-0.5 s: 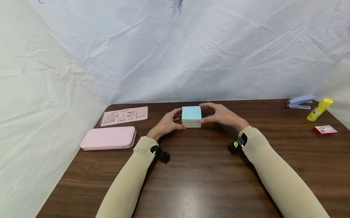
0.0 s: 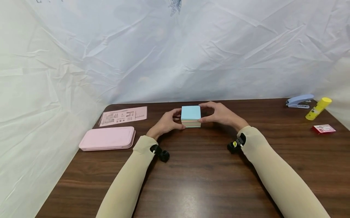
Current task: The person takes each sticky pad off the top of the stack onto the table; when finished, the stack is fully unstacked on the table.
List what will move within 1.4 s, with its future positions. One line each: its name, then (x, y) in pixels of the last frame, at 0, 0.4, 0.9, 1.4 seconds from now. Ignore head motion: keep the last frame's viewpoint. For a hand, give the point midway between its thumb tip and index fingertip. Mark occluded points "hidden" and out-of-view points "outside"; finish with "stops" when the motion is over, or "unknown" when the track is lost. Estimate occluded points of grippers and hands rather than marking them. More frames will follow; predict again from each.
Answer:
light blue sticky pad: (191, 113) (192, 111) (200, 103) (206, 99)
right hand: (201, 113) (202, 110) (210, 102) (217, 98)

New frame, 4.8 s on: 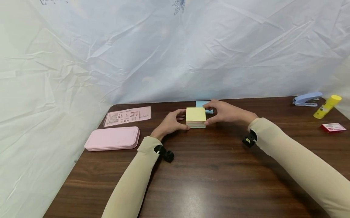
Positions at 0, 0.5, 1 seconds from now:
yellow sticky pad: (196, 114) (196, 114) (202, 107)
right hand: (205, 116) (205, 116) (211, 108)

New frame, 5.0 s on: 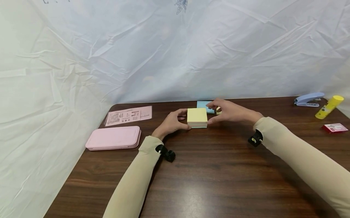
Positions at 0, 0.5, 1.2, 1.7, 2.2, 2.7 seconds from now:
yellow sticky pad: (197, 115) (197, 115) (199, 114) (206, 110) (217, 107) (229, 105)
right hand: (209, 114) (206, 116) (207, 115) (215, 110) (227, 107) (238, 106)

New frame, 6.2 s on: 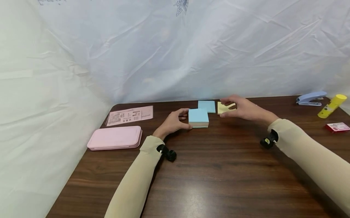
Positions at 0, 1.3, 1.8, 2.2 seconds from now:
light blue sticky pad: (199, 116) (199, 115) (201, 114) (211, 111)

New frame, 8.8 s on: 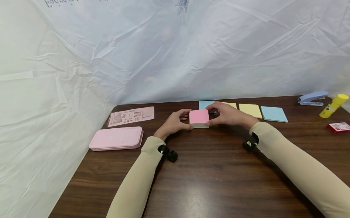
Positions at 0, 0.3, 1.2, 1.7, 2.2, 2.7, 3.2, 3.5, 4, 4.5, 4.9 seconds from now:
pink sticky pad: (199, 116) (201, 116) (214, 115) (222, 115) (222, 119) (222, 121) (222, 122) stops
right hand: (208, 117) (209, 116) (224, 114) (231, 115) (232, 118) (231, 121) (231, 123) (232, 124) (231, 123) (220, 118) (211, 118)

